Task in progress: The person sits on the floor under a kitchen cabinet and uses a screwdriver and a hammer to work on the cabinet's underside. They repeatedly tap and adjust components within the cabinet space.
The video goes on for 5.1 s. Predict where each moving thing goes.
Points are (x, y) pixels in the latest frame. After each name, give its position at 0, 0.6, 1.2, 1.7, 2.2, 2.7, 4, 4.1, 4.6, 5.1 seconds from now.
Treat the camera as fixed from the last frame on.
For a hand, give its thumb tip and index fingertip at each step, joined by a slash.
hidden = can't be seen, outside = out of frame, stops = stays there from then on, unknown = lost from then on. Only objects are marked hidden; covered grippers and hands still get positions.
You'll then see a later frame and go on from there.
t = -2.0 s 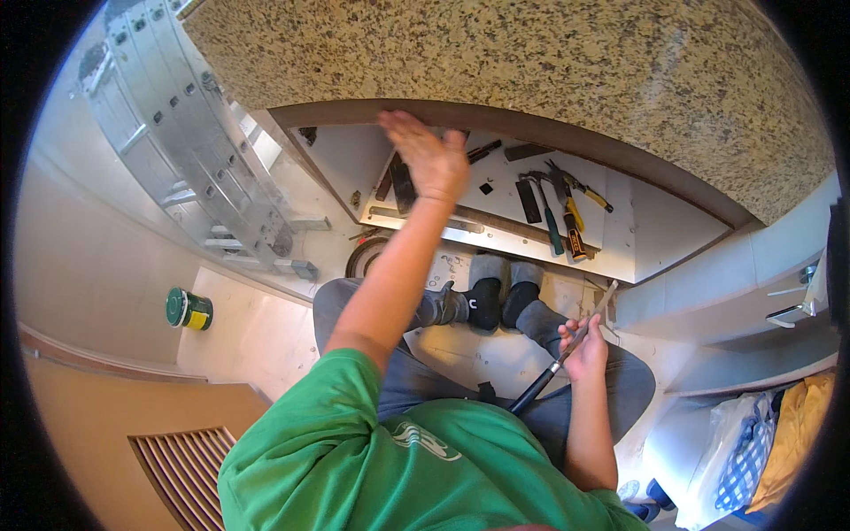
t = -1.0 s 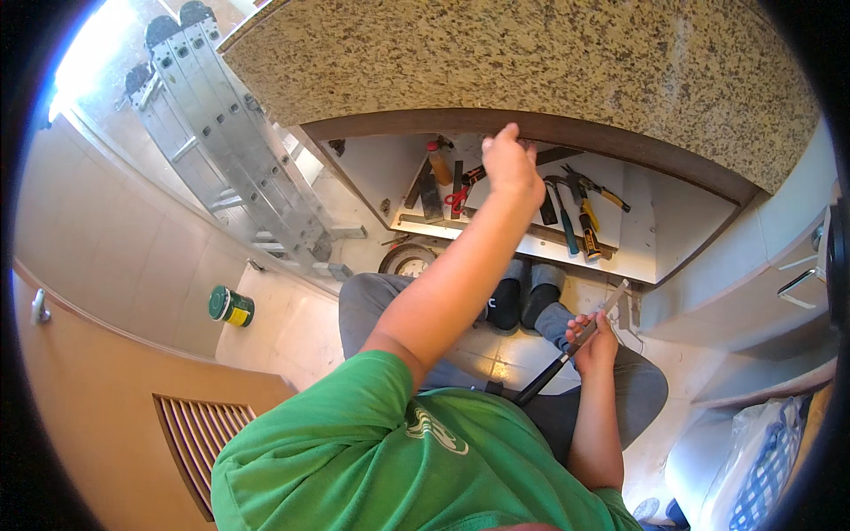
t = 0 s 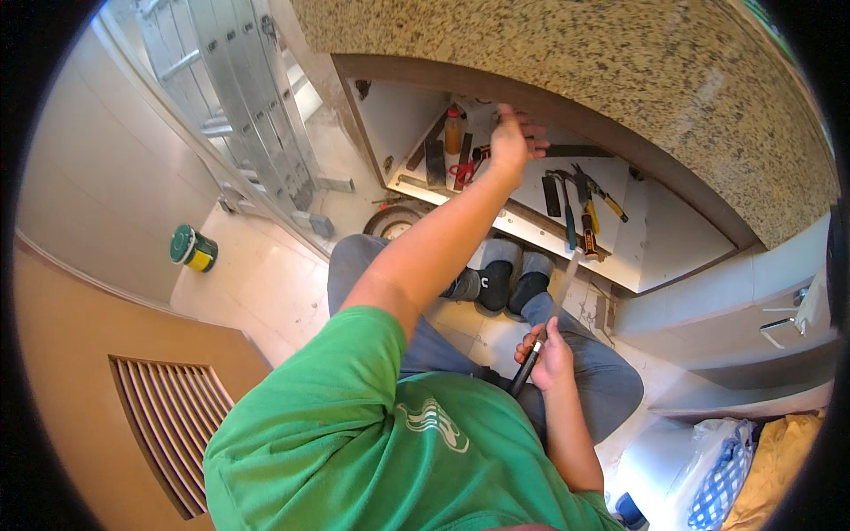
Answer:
flat metal file with black handle: (546, 328) (527, 180) (555, 156) (538, 138) (524, 142) (517, 118) (488, 100) (498, 113) (484, 114) (491, 109)
left hand: (515, 106)/(529, 119) (468, 218)/(467, 198) (467, 215)/(464, 210) stops
right hand: (555, 318)/(535, 332) (518, 191)/(526, 212) (544, 159)/(544, 182) (527, 139)/(531, 163) (512, 148)/(518, 158) (508, 122)/(510, 140) (481, 112)/(484, 131) (489, 119)/(489, 137) (474, 116)/(478, 135) (481, 114)/(484, 135)

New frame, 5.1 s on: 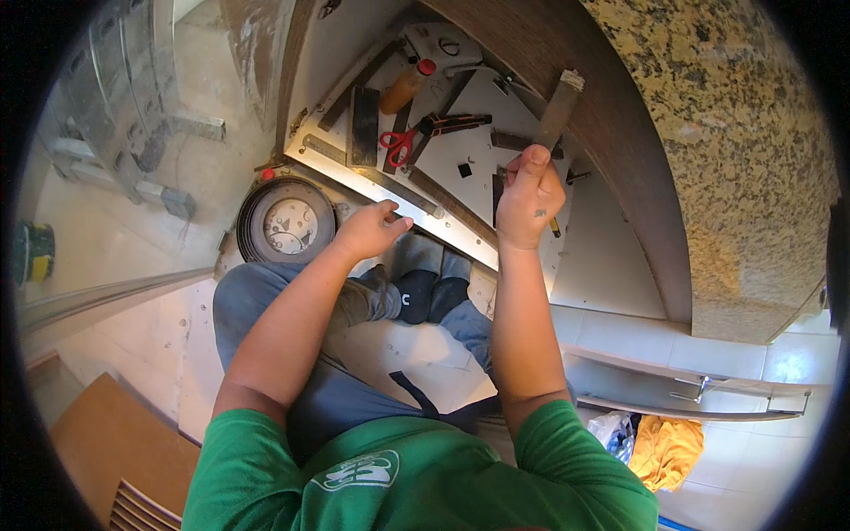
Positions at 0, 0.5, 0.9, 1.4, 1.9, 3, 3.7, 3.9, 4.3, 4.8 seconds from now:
flat metal file with black handle: (547, 135) (545, 126) (551, 149) (541, 147) (537, 120) (521, 369) (489, 375) stops
left hand: (410, 223)/(393, 207) (410, 223)/(392, 209) (411, 223)/(392, 209) (410, 224)/(391, 210) (411, 227)/(390, 212) (556, 128)/(489, 38) (434, 7)/(474, 6) (487, 57)/(529, 38) (591, 167)/(584, 169) (612, 189)/(603, 171)
right hand: (534, 139)/(508, 156) (532, 134)/(511, 147) (542, 152)/(520, 171) (530, 145)/(517, 163) (523, 134)/(510, 155) (522, 359)/(511, 371) (497, 353)/(486, 363) stops

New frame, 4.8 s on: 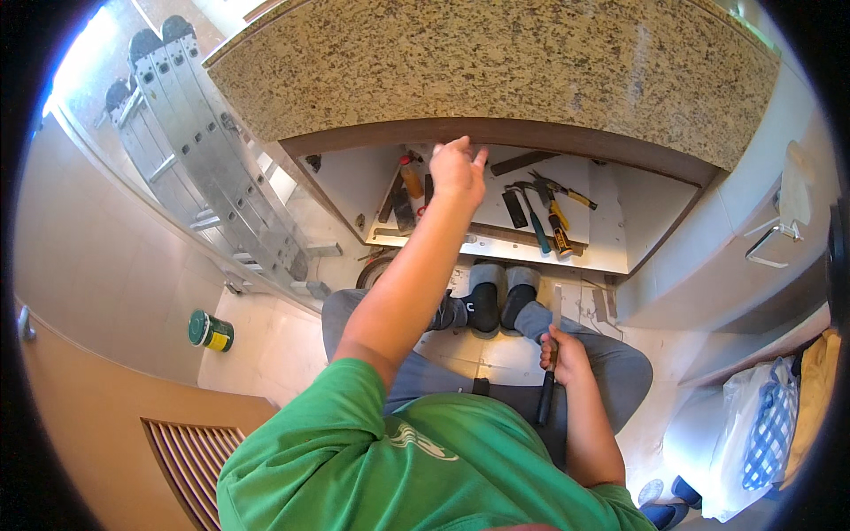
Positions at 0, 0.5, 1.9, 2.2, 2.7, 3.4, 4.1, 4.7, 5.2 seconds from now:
flat metal file with black handle: (551, 356) (556, 354) (584, 344) (546, 315) (477, 206) (483, 184) stops
left hand: (463, 137)/(456, 135) (601, 227)/(576, 197) (559, 359)/(546, 371) (527, 336)/(518, 346) (482, 243)/(475, 245) (491, 208)/(479, 203) (382, 276)/(377, 259) (339, 288)/(337, 291) (341, 287)/(342, 291)
right hand: (552, 326)/(547, 339) (553, 329)/(550, 337) (627, 307)/(621, 310) (706, 377)/(706, 376) (632, 413)/(612, 404) (628, 419)/(607, 412) (663, 380)/(643, 377) (557, 256)/(566, 241) (562, 245)/(570, 232)

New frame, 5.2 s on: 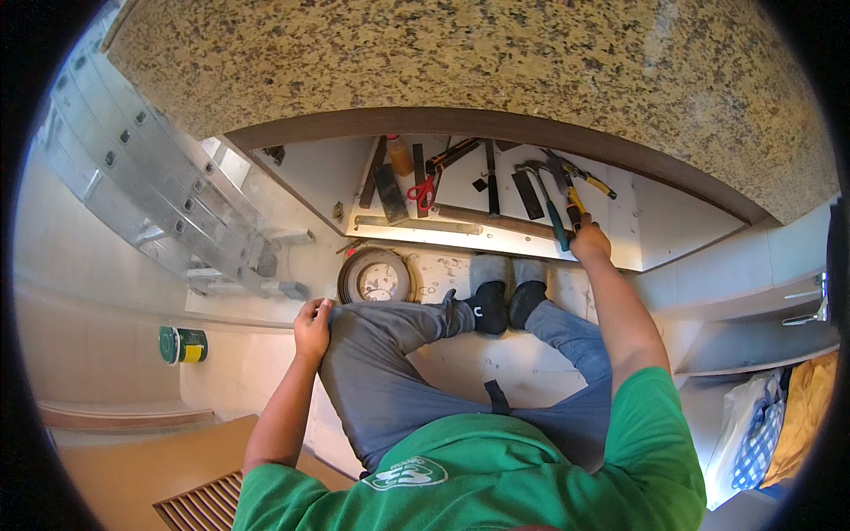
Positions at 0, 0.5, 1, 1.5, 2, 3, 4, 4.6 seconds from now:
chisel with yellow and black handle: (574, 212) (606, 258) (634, 339) (634, 340) (635, 335) (654, 393) (626, 406) (674, 306)
left hand: (326, 302)/(327, 304) (391, 271)/(359, 239) (442, 163)/(376, 128) (545, 183)/(495, 132) (520, 160)/(517, 185) (547, 405)/(528, 385) (672, 302)/(659, 311) (669, 317)/(688, 302)
right hand: (579, 238)/(586, 222) (600, 288)/(603, 286) (628, 364)/(622, 356) (627, 361)/(621, 355) (625, 361)/(624, 354) (626, 419)/(627, 412) (597, 443)/(593, 430) (679, 335)/(675, 337)

